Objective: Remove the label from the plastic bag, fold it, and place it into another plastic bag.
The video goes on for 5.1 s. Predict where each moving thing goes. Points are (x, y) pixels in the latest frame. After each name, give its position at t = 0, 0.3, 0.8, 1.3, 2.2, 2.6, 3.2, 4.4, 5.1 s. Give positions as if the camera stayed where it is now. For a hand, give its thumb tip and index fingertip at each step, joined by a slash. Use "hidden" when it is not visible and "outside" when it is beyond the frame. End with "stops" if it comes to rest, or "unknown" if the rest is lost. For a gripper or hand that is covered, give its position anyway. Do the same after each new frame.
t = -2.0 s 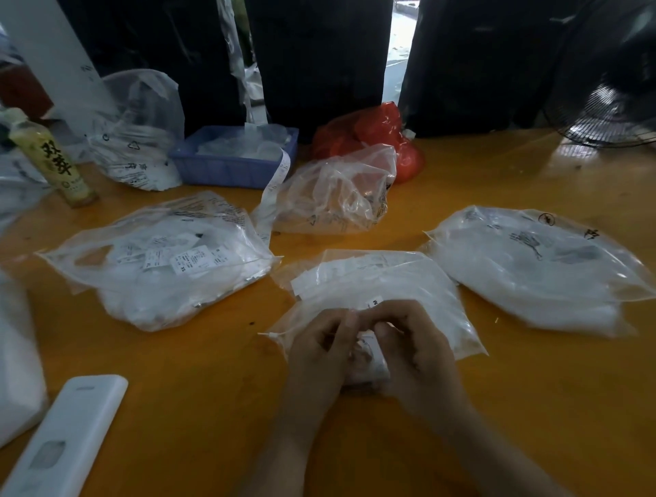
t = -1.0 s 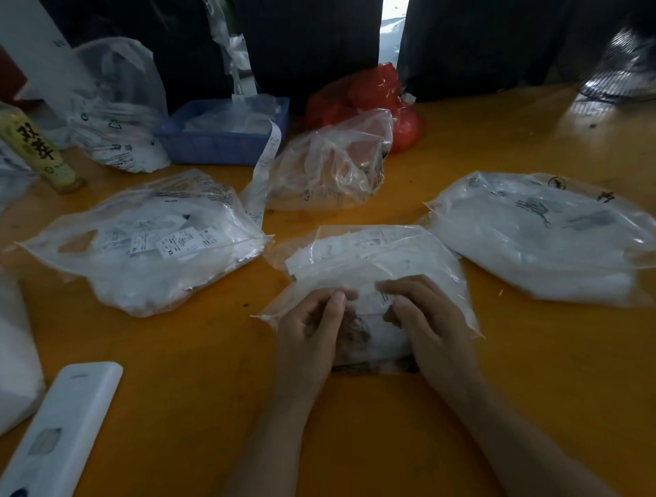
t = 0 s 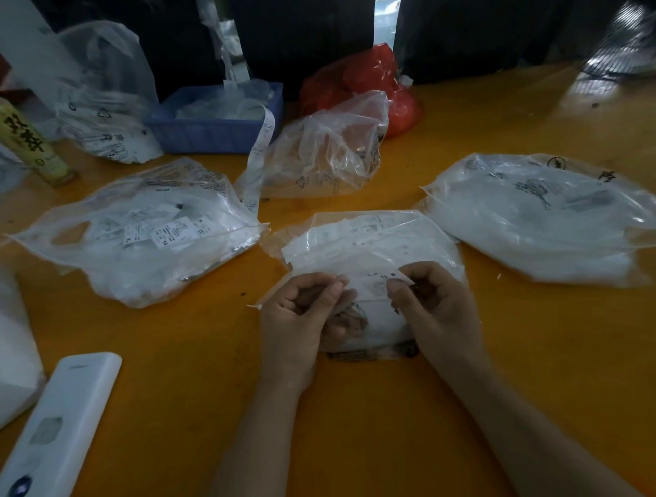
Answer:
white printed label: (387, 283) (391, 285) (397, 284) (384, 294) (337, 298) (360, 287) (151, 225) hidden hidden
small clear plastic pouch: (351, 304) (352, 307) (352, 305) (357, 309) (349, 308) (358, 294) (153, 228) hidden hidden
left hand: (337, 281)/(332, 271) (344, 283)/(342, 274) (340, 283)/(344, 276) (353, 290)/(351, 281) (351, 286)/(348, 278) (345, 282)/(343, 271) (128, 222)/(128, 224) (339, 279)/(360, 294) (332, 277)/(359, 280)
right hand: (389, 282)/(393, 276) (387, 285)/(389, 284) (388, 281)/(387, 276) (375, 289)/(377, 282) (368, 297)/(366, 291) (387, 284)/(392, 279) (387, 289)/(385, 286) (536, 226)/(532, 230) (481, 220)/(477, 228)

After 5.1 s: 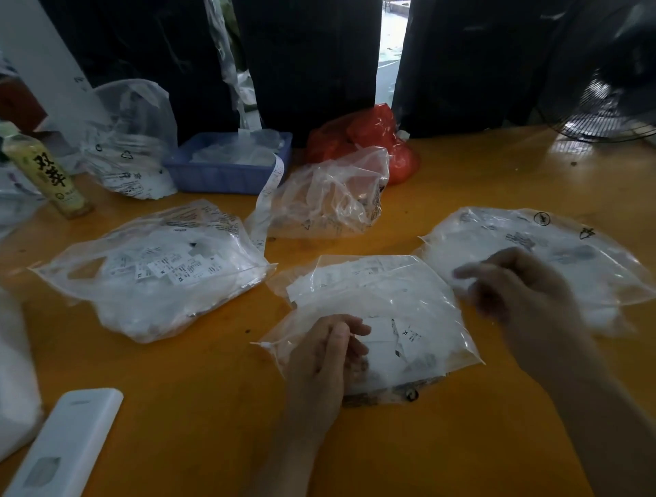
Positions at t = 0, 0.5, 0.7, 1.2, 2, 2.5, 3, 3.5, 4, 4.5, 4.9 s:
white printed label: hidden hidden hidden hidden (392, 327) (386, 322) (384, 323) (379, 330) (372, 350) (372, 351) (369, 342)
small clear plastic pouch: (458, 287) (360, 345) (365, 350) (341, 347) (366, 352) (374, 356) (374, 354) (372, 354) (373, 358) (372, 354) (369, 346)
left hand: (338, 320)/(362, 323) (355, 328)/(357, 326) (359, 331)/(358, 329) (330, 320)/(331, 318) (357, 333)/(369, 329) (370, 339)/(378, 330) (368, 339)/(373, 331) (368, 342)/(374, 332) (366, 334)/(374, 324) (365, 338)/(363, 322) (365, 330)/(358, 313)
right hand: (474, 271)/(471, 278) (375, 345)/(374, 327) (376, 338)/(376, 337) (377, 331)/(374, 310) (406, 315)/(404, 330) (404, 318)/(405, 329) (397, 322)/(398, 334) (389, 332)/(391, 312) (388, 331)/(379, 325) (389, 336)/(383, 331) (381, 343)/(382, 337)

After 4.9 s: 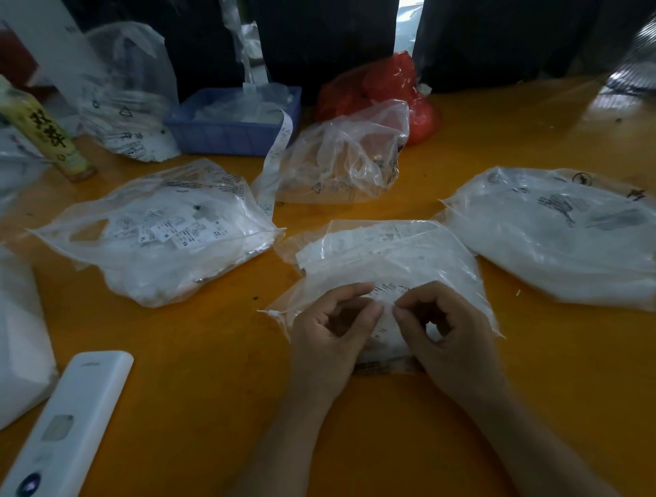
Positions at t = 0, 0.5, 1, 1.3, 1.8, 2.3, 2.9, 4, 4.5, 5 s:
white printed label: (385, 310) (189, 229) (178, 229) (171, 229) (160, 229) stops
small clear plastic pouch: (385, 315) (191, 231) (180, 230) (172, 230) (160, 229) stops
white printed label: hidden hidden hidden hidden hidden hidden hidden (398, 305) (393, 280) (426, 277)
small clear plastic pouch: hidden hidden hidden hidden hidden hidden (458, 274) (361, 314) (365, 310) (375, 320)
left hand: (380, 298)/(373, 280) (167, 223)/(180, 213) (180, 227)/(178, 237) (181, 218)/(171, 212) (369, 266)/(387, 276) (346, 280)/(368, 298) (343, 272)/(369, 273) (360, 288)/(367, 299) (366, 294)/(365, 292) (378, 306)/(379, 302)
right hand: (396, 313)/(398, 306) (413, 303)/(416, 296) (453, 274)/(456, 269) (559, 221)/(558, 214) (560, 225)/(549, 224) (551, 231)/(541, 240) (475, 251)/(457, 263) (382, 317)/(390, 284) (411, 286)/(413, 276) (428, 274)/(431, 271)

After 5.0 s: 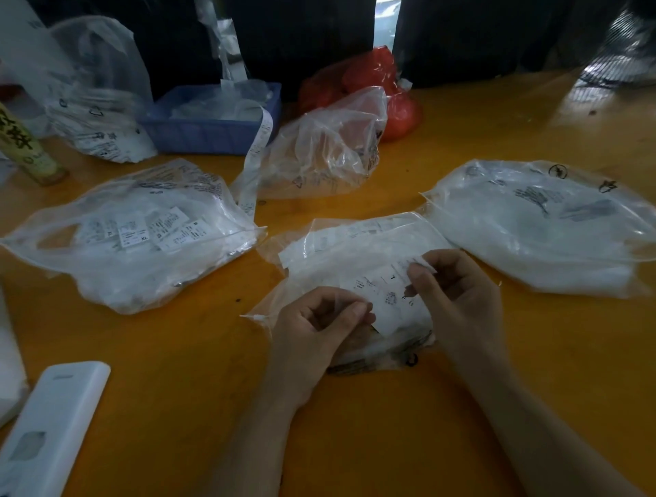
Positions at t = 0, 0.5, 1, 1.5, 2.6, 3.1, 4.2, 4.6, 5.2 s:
white printed label: (408, 273) (398, 267) (381, 276) (368, 292) (209, 224) hidden (131, 232) stops
small clear plastic pouch: (359, 318) (363, 320) (362, 319) (365, 315) (208, 226) hidden (131, 232) stops
small clear plastic pouch: hidden hidden hidden hidden hidden hidden (438, 267) (364, 310) (336, 303)
left hand: (361, 304)/(362, 300) (373, 311)/(373, 307) (375, 313)/(373, 312) (363, 305)/(367, 301) (197, 230)/(186, 207) (140, 228)/(142, 226) (343, 291)/(357, 278) (351, 289)/(360, 290) (317, 274)/(327, 277)
right hand: (411, 269)/(414, 266) (401, 270)/(407, 261) (387, 278)/(389, 271) (384, 286)/(376, 271) (400, 280)/(392, 276) (452, 246)/(441, 245) (446, 244)/(440, 268) (369, 283)/(370, 314) (395, 279)/(393, 283)

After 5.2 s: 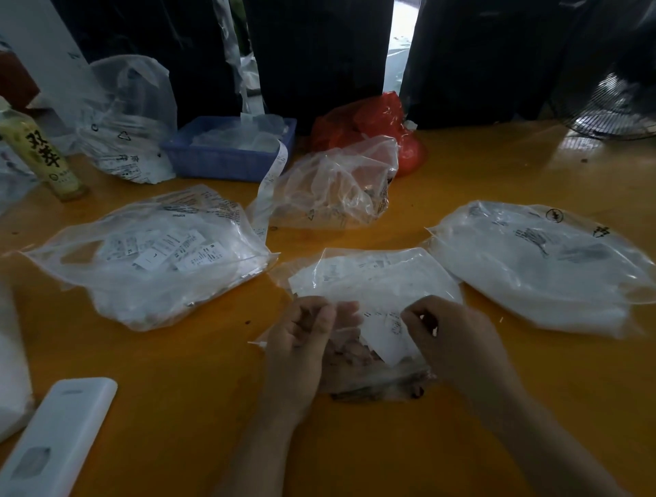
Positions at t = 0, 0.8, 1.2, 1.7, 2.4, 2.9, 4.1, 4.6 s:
white printed label: (387, 336) (393, 300) (398, 300) (395, 294) (380, 311) (382, 311) (376, 328) (364, 332)
small clear plastic pouch: (346, 330) (360, 338) (362, 344) (364, 344) (365, 342) (366, 342) (368, 342) (361, 339)
left hand: (330, 301)/(338, 304) (354, 322)/(354, 320) (362, 323)/(359, 321) (366, 328)/(369, 321) (368, 327)/(373, 322) (368, 328)/(371, 322) (367, 335)/(370, 326) (361, 322)/(366, 317)
right hand: (402, 310)/(399, 314) (404, 311)/(403, 295) (405, 299)/(404, 286) (394, 302)/(397, 272) (385, 313)/(387, 303) (391, 311)/(386, 302) (385, 318)/(375, 307) (379, 320)/(375, 304)

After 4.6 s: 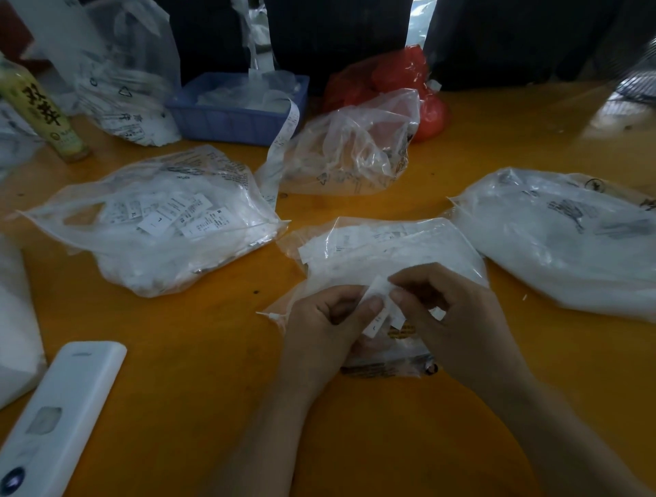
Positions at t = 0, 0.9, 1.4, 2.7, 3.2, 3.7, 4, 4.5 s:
white printed label: (380, 305) (201, 206) hidden (154, 208) stops
small clear plastic pouch: (377, 313) (200, 210) hidden (154, 208) stops
white rectangular label: hidden hidden hidden (394, 305) (407, 311) (413, 309) (396, 413) (396, 413)
left hand: (376, 296)/(382, 290) (175, 221)/(182, 207) (190, 214)/(171, 211) (373, 291)/(385, 285) (389, 296)/(387, 286) (410, 307)/(407, 283) (404, 305)/(401, 315) (381, 293)/(389, 301)
right hand: (396, 294)/(392, 277) (434, 288)/(418, 287) (418, 289)/(409, 286) (401, 299)/(400, 298) (416, 296)/(413, 303) (414, 285)/(413, 286) (581, 223)/(564, 219) (576, 221)/(573, 235)

